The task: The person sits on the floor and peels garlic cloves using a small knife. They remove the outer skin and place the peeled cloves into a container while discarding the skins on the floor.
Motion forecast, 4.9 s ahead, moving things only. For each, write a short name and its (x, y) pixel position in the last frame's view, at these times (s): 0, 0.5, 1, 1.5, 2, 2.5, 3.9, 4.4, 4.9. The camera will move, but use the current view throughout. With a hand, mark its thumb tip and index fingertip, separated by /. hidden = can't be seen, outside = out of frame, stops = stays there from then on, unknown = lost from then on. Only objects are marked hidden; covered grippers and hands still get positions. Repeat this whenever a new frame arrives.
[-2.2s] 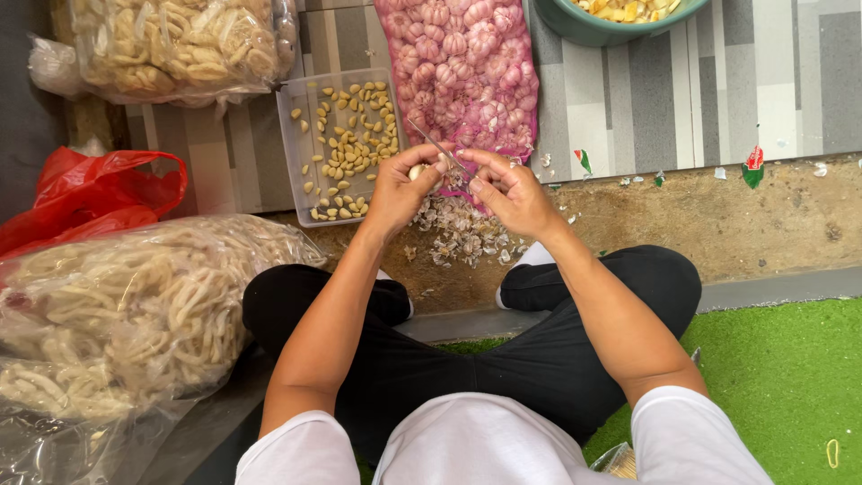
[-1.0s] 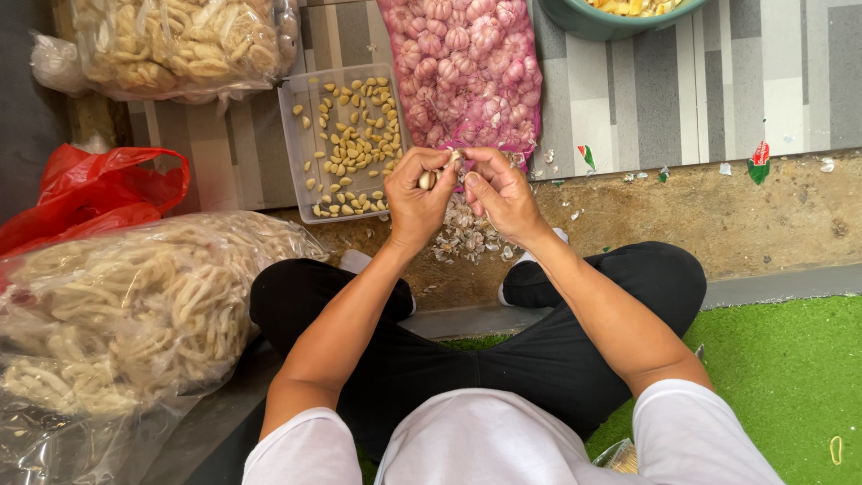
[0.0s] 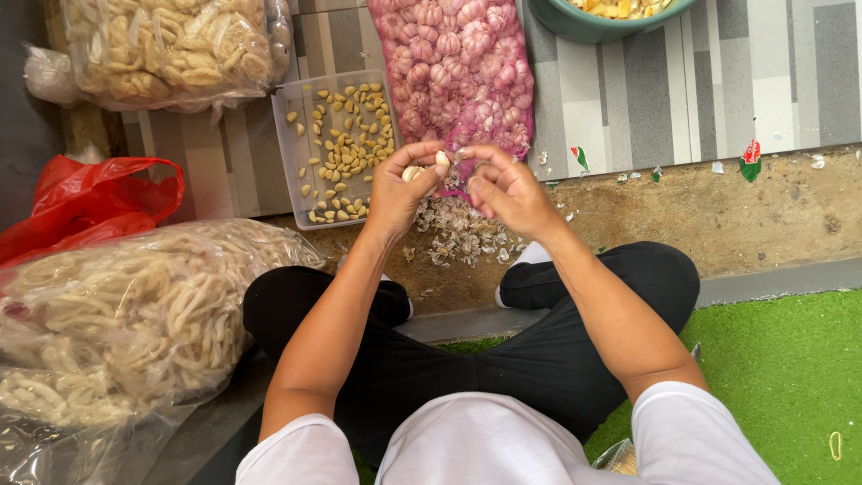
left hand: (442, 168)/(441, 147) (445, 169)/(443, 155) (443, 169)/(444, 150) (446, 168)/(447, 148) (442, 168)/(444, 148) (439, 162)/(441, 143) (403, 135)/(418, 142) (425, 144)/(438, 150) (437, 151)/(444, 152)
right hand: (473, 184)/(460, 157) (469, 185)/(456, 158) (470, 180)/(455, 155) (470, 180)/(459, 152) (469, 181)/(455, 151) (472, 178)/(460, 148) (489, 183)/(483, 181) (475, 182)/(462, 164) (471, 184)/(459, 153)

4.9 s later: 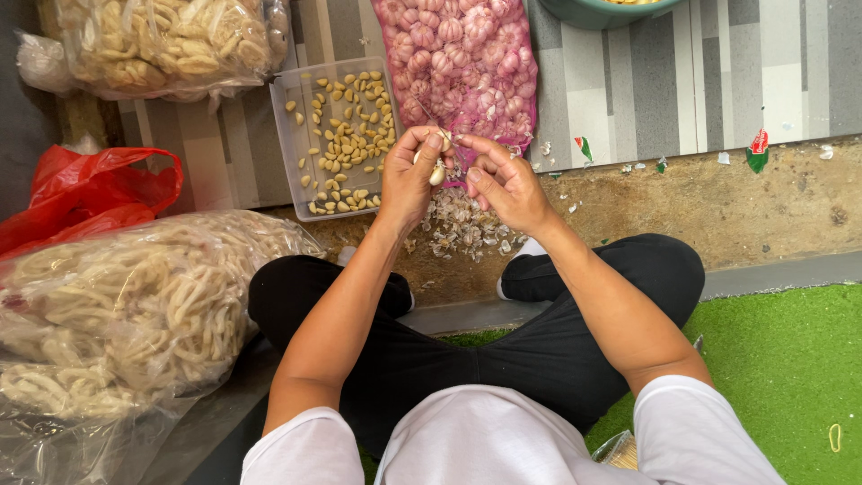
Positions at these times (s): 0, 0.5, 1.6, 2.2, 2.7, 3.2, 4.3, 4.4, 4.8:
small knife with cream handle: (459, 155) (463, 144) (475, 146) (465, 143) (456, 143) (454, 147) (465, 159) (461, 156) (457, 154)
handful of garlic cloves: (438, 163) (438, 152) (455, 160) (445, 164) (441, 171) (431, 162) stops
left hand: (437, 140)/(444, 140) (453, 145)/(451, 135) (469, 157)/(461, 148) (454, 148)/(459, 144) (451, 147)/(457, 141) (448, 146)/(454, 145) (452, 156)/(453, 152) (453, 157)/(453, 150) (451, 156)/(449, 142)
right hand: (472, 174)/(460, 142) (474, 168)/(467, 133) (486, 160)/(481, 154) (474, 165)/(466, 141) (465, 169)/(461, 134) (471, 172)/(465, 135) (480, 174)/(467, 149) stops

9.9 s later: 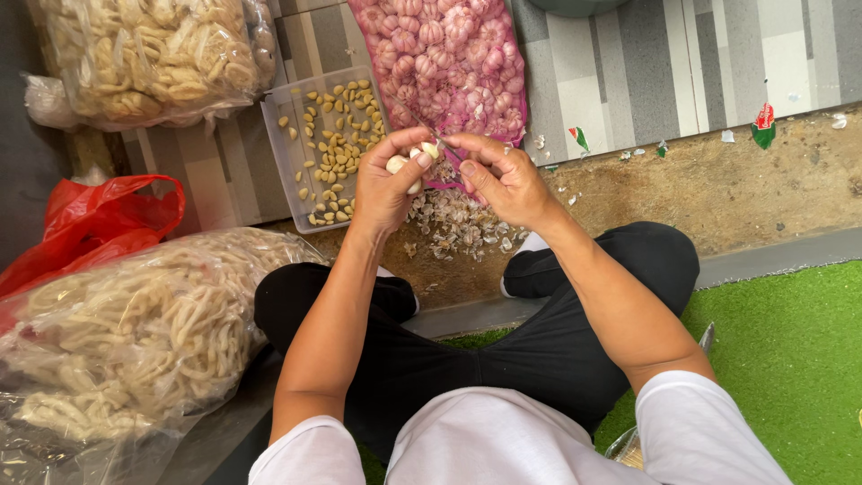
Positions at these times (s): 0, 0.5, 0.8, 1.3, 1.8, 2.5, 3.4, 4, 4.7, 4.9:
left hand: (426, 158)/(424, 139) (435, 163)/(434, 155) (436, 165)/(434, 153) (435, 162)/(434, 152) (434, 158)/(432, 149) (434, 162)/(434, 150) (437, 155)/(438, 145) stops

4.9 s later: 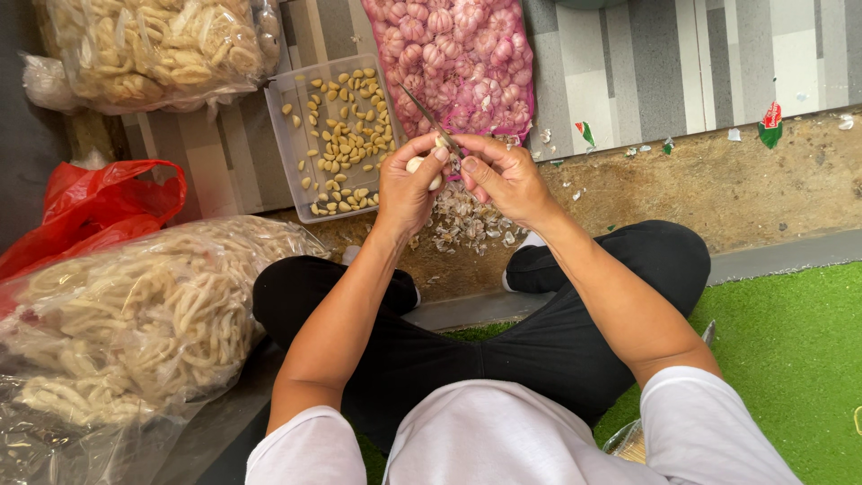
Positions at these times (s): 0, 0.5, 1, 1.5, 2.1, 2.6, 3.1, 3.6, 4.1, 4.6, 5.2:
small knife with cream handle: (450, 141) (465, 134) (473, 109) (480, 83) (437, 130) hidden hidden hidden (395, 115) (400, 77) (408, 27)
handful of garlic cloves: (426, 160) (407, 156) (337, 74) (374, 51) hidden hidden hidden hidden hidden hidden hidden
left hand: (443, 153)/(444, 137) (414, 150)/(418, 134) (345, 68)/(340, 61) (376, 54)/(371, 37) (452, 125)/(463, 108) (463, 122)/(467, 119) (487, 136)/(487, 122) (480, 114)/(483, 102) (467, 90)/(465, 97) (468, 100)/(465, 92) (422, 43)/(423, 50)
right hand: (465, 165)/(453, 142) (476, 154)/(463, 132) (487, 121)/(489, 121) (486, 113)/(491, 105) (451, 131)/(455, 133) (466, 90)/(478, 87) (452, 125)/(462, 122) (454, 57)/(475, 62) (423, 83)/(440, 93) (432, 56)/(444, 53) (424, 62)/(418, 30)

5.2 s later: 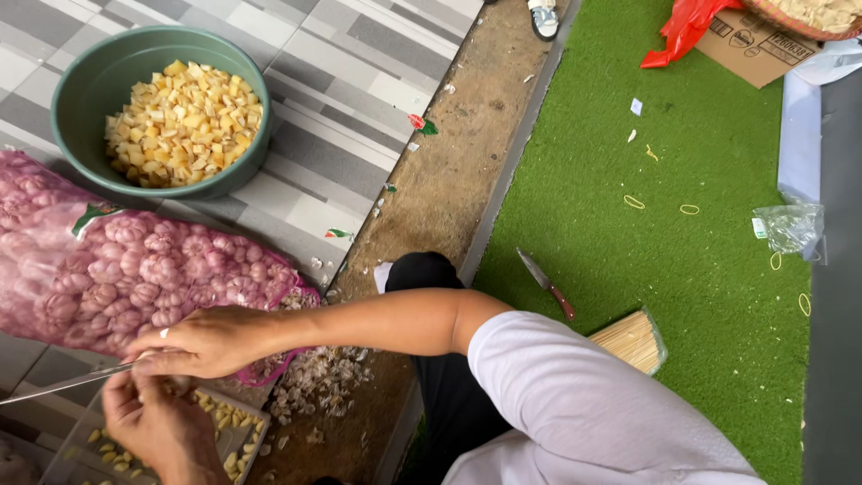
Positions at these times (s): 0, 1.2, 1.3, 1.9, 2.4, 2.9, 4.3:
small knife with cream handle: (114, 370) (162, 376) (159, 381) (158, 375) (169, 361) (174, 351) (198, 358)
left hand: (138, 367)/(144, 370) (176, 376)/(172, 365) (169, 379)/(164, 371) (174, 376)/(163, 368) (178, 377)/(159, 360) (181, 383)/(171, 361) (193, 368)/(171, 359)
right hand: (152, 376)/(129, 361) (190, 377)/(151, 356) (196, 379)/(159, 359) (190, 378)/(161, 366) (197, 358)/(173, 358) (204, 341)/(179, 346) (208, 361)/(178, 357)

